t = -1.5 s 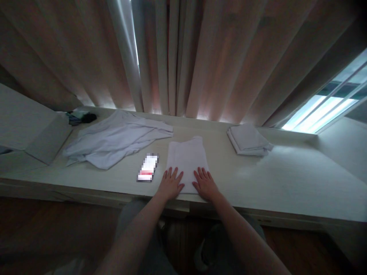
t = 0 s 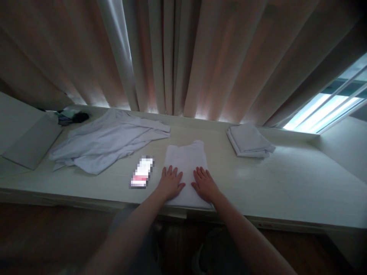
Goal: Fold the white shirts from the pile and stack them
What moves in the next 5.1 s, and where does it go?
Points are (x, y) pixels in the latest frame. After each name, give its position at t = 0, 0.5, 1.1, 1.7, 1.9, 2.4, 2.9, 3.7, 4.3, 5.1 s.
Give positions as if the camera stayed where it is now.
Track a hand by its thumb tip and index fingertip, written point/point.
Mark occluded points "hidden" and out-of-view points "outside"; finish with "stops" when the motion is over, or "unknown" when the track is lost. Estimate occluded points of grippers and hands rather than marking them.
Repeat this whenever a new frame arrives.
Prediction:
folded white shirt: (187, 170) (187, 170) (187, 170) (187, 170) (187, 170) (187, 170) (187, 170) (187, 170) (187, 170) (190, 188)
left hand: (184, 185)/(183, 174) (185, 182)/(184, 171) (185, 172)/(183, 165) (185, 162)/(182, 152) (184, 164)/(182, 154) (180, 173)/(180, 163) (186, 191)/(187, 178) (174, 191)/(178, 184) (156, 190)/(173, 184) (157, 210)/(173, 194)
right hand: (193, 184)/(194, 173) (191, 161)/(194, 152) (192, 161)/(195, 152) (192, 164)/(195, 155) (193, 166)/(196, 156) unknown

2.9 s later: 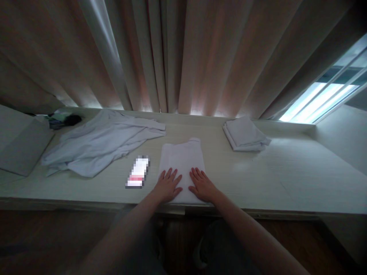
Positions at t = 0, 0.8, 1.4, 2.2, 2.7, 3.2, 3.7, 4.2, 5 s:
folded white shirt: (182, 167) (182, 167) (182, 167) (185, 184) (186, 182) (186, 172) stops
left hand: (181, 189)/(182, 176) (169, 189)/(174, 182) (152, 190)/(169, 182) (153, 209)/(169, 193) (164, 195)/(168, 187) (164, 167)/(164, 173) (167, 169)/(165, 168) (185, 176)/(185, 164) (180, 177)/(177, 165)
right hand: (190, 188)/(190, 173) (203, 189)/(198, 179) (212, 193)/(201, 183) (216, 203)/(204, 191) (213, 197)/(206, 191) (205, 172)/(206, 177) (206, 172)/(207, 175) (190, 175)/(192, 162) (192, 176)/(195, 164)

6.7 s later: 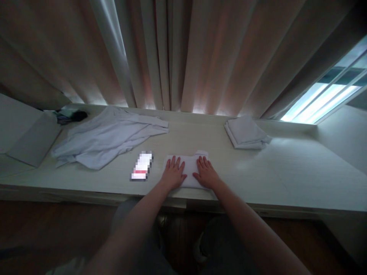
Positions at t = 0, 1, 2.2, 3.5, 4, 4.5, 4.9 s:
folded white shirt: (189, 170) (189, 170) (188, 172) (234, 109) (243, 130) (247, 128) (246, 132)
left hand: (186, 175)/(184, 163) (183, 178)/(180, 164) (163, 169)/(165, 168) (182, 175)/(177, 166) stops

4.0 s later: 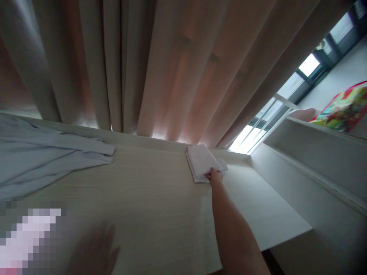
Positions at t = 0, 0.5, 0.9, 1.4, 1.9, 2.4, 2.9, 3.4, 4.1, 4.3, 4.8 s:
white collared button-up shirt: (34, 155) (34, 155) (34, 155) (34, 155) (34, 155) (34, 155) hidden hidden (112, 191) (128, 195) (129, 212)
left hand: (116, 251)/(112, 229) (116, 252)/(113, 231) (116, 252)/(113, 230) (112, 263)/(109, 236) (110, 266)/(108, 237) outside unknown
right hand: (211, 169)/(213, 169) (216, 165)/(218, 164) (202, 180)/(201, 180) (143, 230)/(148, 209) (144, 230)/(151, 211) (144, 232)/(151, 211) (144, 232)/(152, 210) (144, 230)/(151, 209) (146, 229)/(149, 213) (147, 229)/(147, 217) (154, 226)/(156, 215)

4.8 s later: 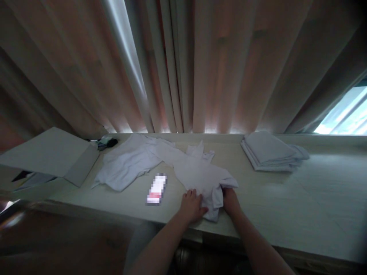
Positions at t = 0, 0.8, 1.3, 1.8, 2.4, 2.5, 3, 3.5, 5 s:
white collared button-up shirt: (201, 176) (200, 182) (198, 183) (199, 183) (202, 184) (202, 184) (203, 182) (215, 163) hidden
left hand: (208, 211)/(203, 197) (202, 196)/(202, 197) (199, 199)/(196, 201) (195, 198)/(198, 192) (194, 191)/(192, 196) (195, 191)/(194, 195) (198, 194)/(199, 192) (200, 141)/(198, 139) unknown
right hand: (219, 191)/(218, 185) (225, 204)/(223, 198) (226, 196)/(228, 202) (230, 209)/(225, 195) (232, 196)/(230, 197) (233, 193)/(232, 195) (236, 185)/(237, 190) (255, 142)/(249, 144) unknown

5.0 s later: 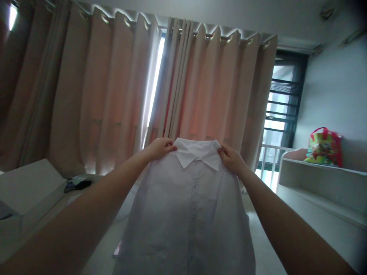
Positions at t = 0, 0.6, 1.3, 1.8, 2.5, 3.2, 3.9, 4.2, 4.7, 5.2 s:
white collared button-up shirt: (189, 214) (190, 205) (182, 225) (180, 256) (179, 253) (178, 262) (178, 262) (178, 262) (178, 254) (183, 242)
left hand: (177, 148)/(172, 151) (177, 142)/(173, 144) (176, 174)/(174, 176) (173, 198)/(172, 200) (174, 200)/(172, 196) (176, 226)/(173, 218) (174, 235)/(173, 225) (169, 249)/(168, 236) stops
right hand: (218, 150)/(214, 151) (226, 146)/(222, 146) (198, 178)/(198, 179) (191, 201)/(190, 204) (186, 202)/(189, 198) (181, 226)/(184, 218) (183, 236)/(184, 226) (192, 244)/(192, 235) (198, 241)/(197, 234) unknown

